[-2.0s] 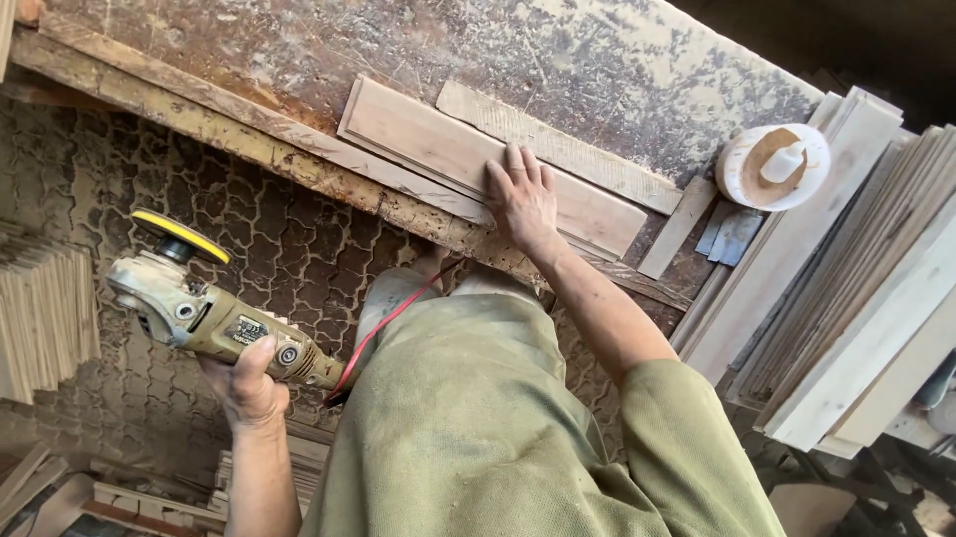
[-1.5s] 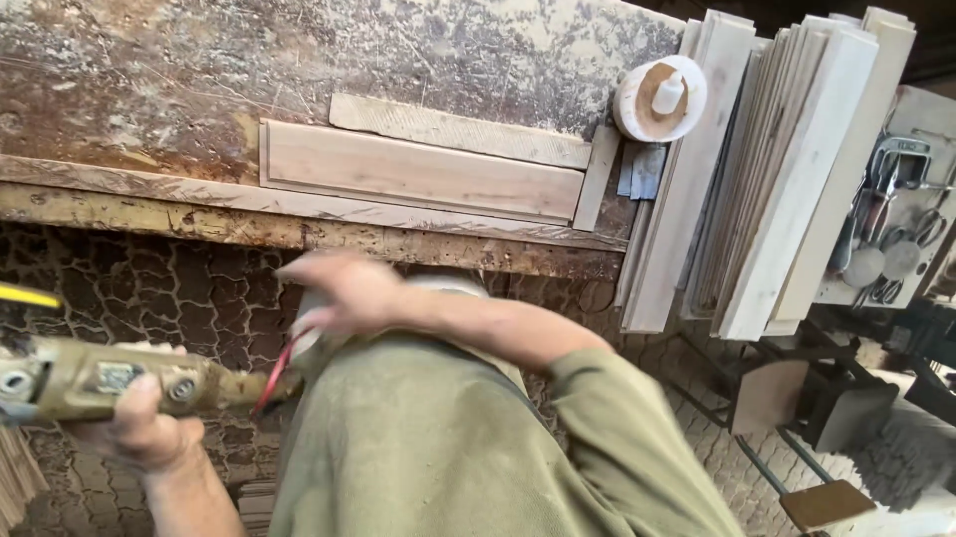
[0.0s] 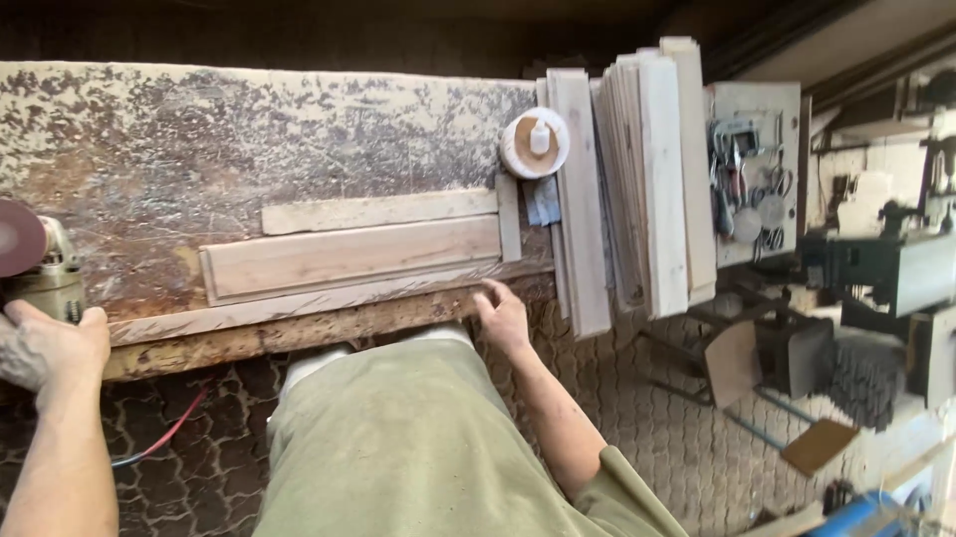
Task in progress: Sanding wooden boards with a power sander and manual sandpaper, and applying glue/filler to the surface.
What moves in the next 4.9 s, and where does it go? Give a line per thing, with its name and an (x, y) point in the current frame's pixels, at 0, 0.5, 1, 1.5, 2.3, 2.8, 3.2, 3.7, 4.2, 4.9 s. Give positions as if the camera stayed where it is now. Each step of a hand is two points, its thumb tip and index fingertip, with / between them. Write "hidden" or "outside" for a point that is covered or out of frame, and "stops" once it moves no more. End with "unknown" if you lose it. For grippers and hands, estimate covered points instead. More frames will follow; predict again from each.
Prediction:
olive power sander with round disc: (42, 286) (76, 320) stops
small white glue bottle: (539, 137) (526, 143) (499, 230) (387, 330) (371, 351) (342, 340) (352, 300) (343, 301) (330, 323) (310, 349)
left hand: (92, 308)/(32, 315) (405, 340)/(378, 333) (502, 251)/(480, 231) (410, 316)/(396, 320) (376, 342)/(361, 341) (346, 323)/(329, 329) (344, 288)/(344, 298) (337, 290)/(338, 299) (328, 310)/(327, 317) (316, 336)/(304, 347)
right hand: (479, 297)/(483, 282) (527, 141)/(535, 135) (499, 219)/(507, 213) (527, 156)/(524, 154) (360, 261)/(359, 261) (352, 316)/(323, 268) (460, 287)/(442, 234) (473, 285)/(455, 234) (430, 297)/(423, 236) (454, 253)/(448, 219)

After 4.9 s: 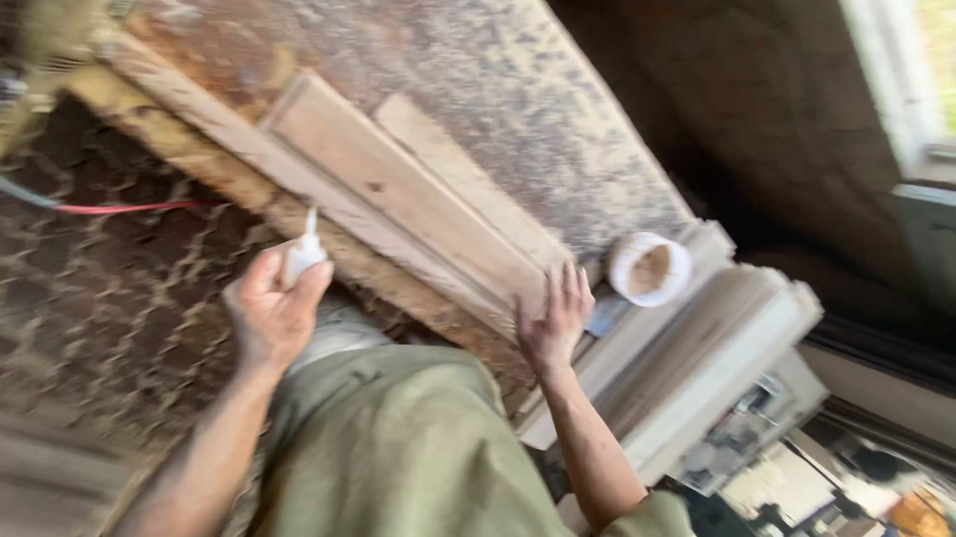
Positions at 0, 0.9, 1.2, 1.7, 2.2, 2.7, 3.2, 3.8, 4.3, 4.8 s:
small white glue bottle: (305, 257) (305, 286) (247, 261) (280, 221) (362, 289) (361, 327) (257, 225) (270, 85) (276, 76) (294, 154)
blue sandpaper piece: (603, 316) (603, 316) (603, 316) (603, 316) (603, 316) (632, 303) (544, 279) (538, 274) (422, 202) (424, 200)
left hand: (325, 266)/(304, 264) (323, 291)/(306, 281) (275, 265)/(257, 253) (292, 236)/(281, 213) (376, 305)/(364, 279) (387, 336)/(368, 311) (290, 241)/(269, 221) (296, 100)/(275, 99) (292, 94)/(279, 91) (319, 163)/(295, 164)
right hand: (511, 288)/(540, 259) (431, 217)/(429, 218) (359, 233)/(400, 185) (548, 325)/(571, 320) (597, 312)/(635, 285) (607, 309)/(611, 284) (492, 283)/(539, 266) (505, 294)/(516, 265) (406, 240)/(403, 212) (435, 233)/(437, 229)

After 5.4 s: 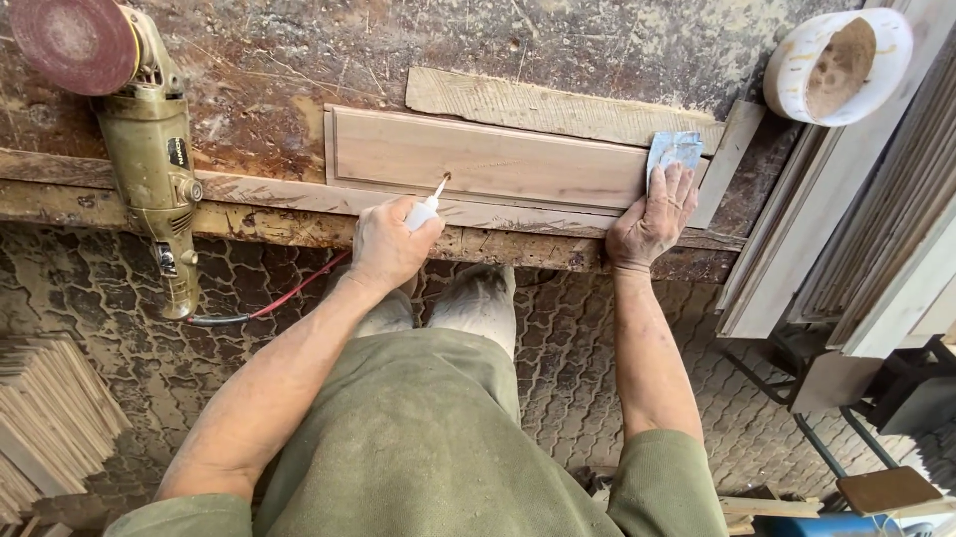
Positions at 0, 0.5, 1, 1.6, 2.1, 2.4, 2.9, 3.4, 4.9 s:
small white glue bottle: (423, 213) (407, 221) (528, 240) (655, 234) (650, 243) (604, 234) (568, 231) (556, 234) (521, 244)
blue sandpaper piece: (674, 157) (630, 168) (699, 185) (782, 187) (781, 185) (774, 184) (774, 183) (800, 191) (625, 200)
left hand: (435, 218)/(421, 232) (429, 226)/(413, 223) (547, 246)/(531, 244) (669, 241)/(644, 247) (662, 252)/(638, 258) (618, 239)/(605, 249) (580, 237)/(562, 250) (574, 244)/(555, 250) (536, 247)/(519, 245)
right hand: (648, 194)/(654, 165) (603, 202)/(594, 170) (674, 230)/(663, 203) (741, 222)/(748, 197) (743, 219)/(750, 194) (739, 218)/(746, 193) (743, 216)/(749, 191) (800, 186)/(816, 168) (634, 235)/(631, 203)

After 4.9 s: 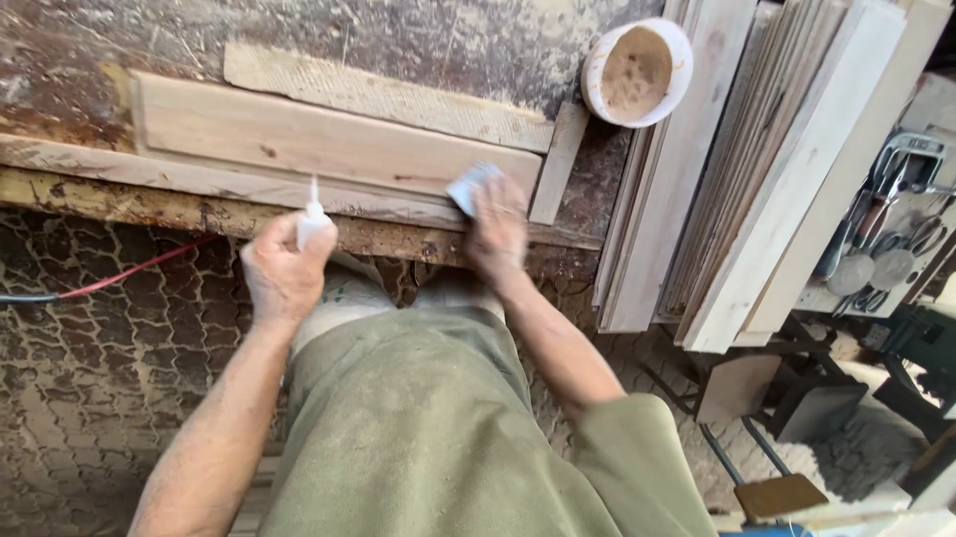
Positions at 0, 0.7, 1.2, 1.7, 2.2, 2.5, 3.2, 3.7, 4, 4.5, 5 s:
small white glue bottle: (312, 222) (83, 118) (57, 103) (138, 163) (228, 187) (245, 193) (366, 209) (453, 225) (465, 223) (334, 177) (80, 98)
blue sandpaper piece: (474, 189) (397, 176) (456, 173) (351, 167) (523, 177) (522, 176) (522, 179) (518, 181) (517, 180) (515, 180) (243, 138)
left hand: (328, 225)/(314, 225) (98, 120)/(95, 124) (111, 121)/(102, 120) (188, 174)/(170, 171) (263, 198)/(249, 213) (274, 207)/(263, 218) (384, 219)/(372, 227) (465, 234)/(444, 238) (471, 235)/(451, 241) (343, 186)/(334, 189) (111, 97)/(110, 110)
right hand: (486, 225)/(478, 192) (399, 193)/(401, 173) (435, 195)/(434, 163) (371, 190)/(347, 161) (510, 207)/(518, 176) (511, 205)/(520, 176) (513, 205)/(520, 177) (516, 206)/(521, 178) (514, 207)/(520, 177) (512, 207)/(515, 178) (285, 167)/(242, 130)

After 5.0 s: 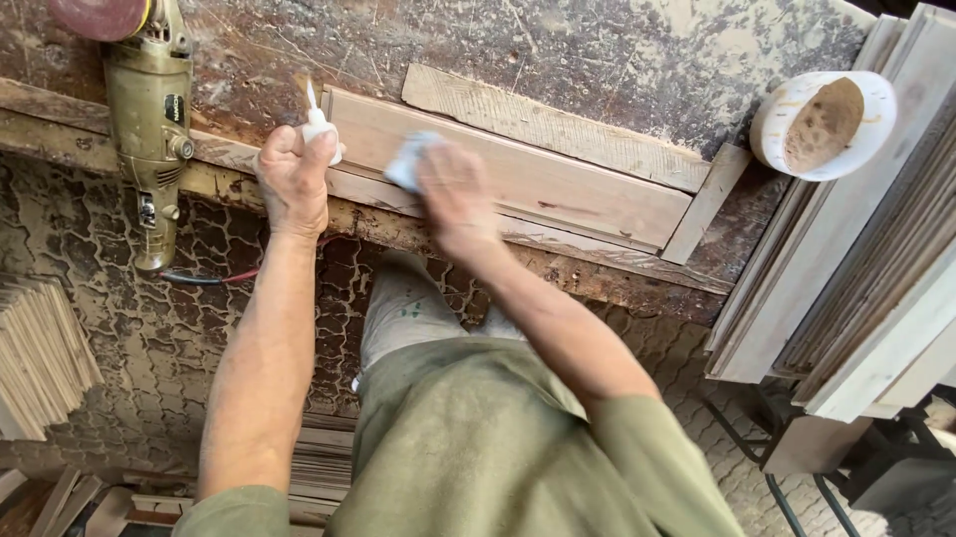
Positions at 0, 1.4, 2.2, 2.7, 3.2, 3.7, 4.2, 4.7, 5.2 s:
olive power sander with round disc: (149, 107) (149, 107) (128, 0) (169, 107) (291, 308) (303, 328) (312, 243) (409, 212) (397, 200)
small white glue bottle: (318, 131) (793, 160) (857, 79) stops
blue sandpaper piece: (414, 161) (816, 283) stops
left hand: (334, 127)/(326, 137) (641, 275)/(620, 224) (185, 68)/(96, 34) (199, 125)/(166, 51) (344, 337)/(329, 345) (336, 321)/(305, 308) (362, 262)/(308, 228) (440, 244)/(375, 202) (431, 227)/(359, 196)
right hand: (448, 192)/(423, 156) (780, 174)/(834, 149) (686, 245)/(692, 227) (387, 290)/(395, 213) (426, 366)/(428, 322) (436, 376)/(427, 336) (484, 315)/(474, 262) (622, 265)/(658, 222) (638, 260)/(665, 223)

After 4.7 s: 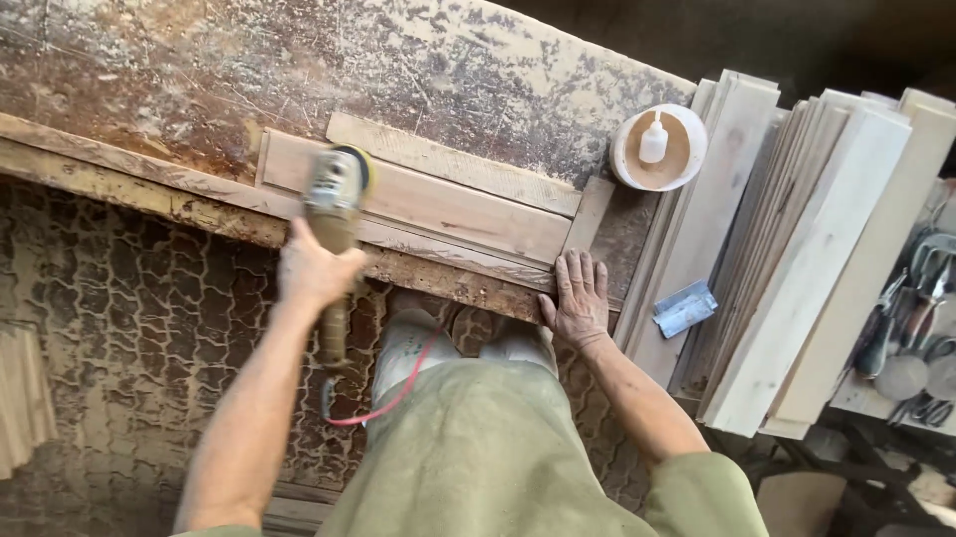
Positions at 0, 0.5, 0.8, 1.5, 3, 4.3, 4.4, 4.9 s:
olive power sander with round disc: (333, 231) (338, 220) (493, 262) (582, 284) (552, 292) (404, 242) (477, 263) (446, 281)
left hand: (359, 259)/(314, 229) (353, 246)/(300, 223) (479, 286)/(440, 248) (547, 309)/(524, 269) (515, 317)/(490, 281) (413, 277)/(374, 244) (467, 298)/(436, 258) (457, 310)/(432, 277)
right hand: (538, 297)/(561, 257) (557, 296)/(574, 261) (562, 292)/(592, 257) (568, 296)/(605, 265) (571, 286)/(608, 258) (573, 291)/(615, 263) stops

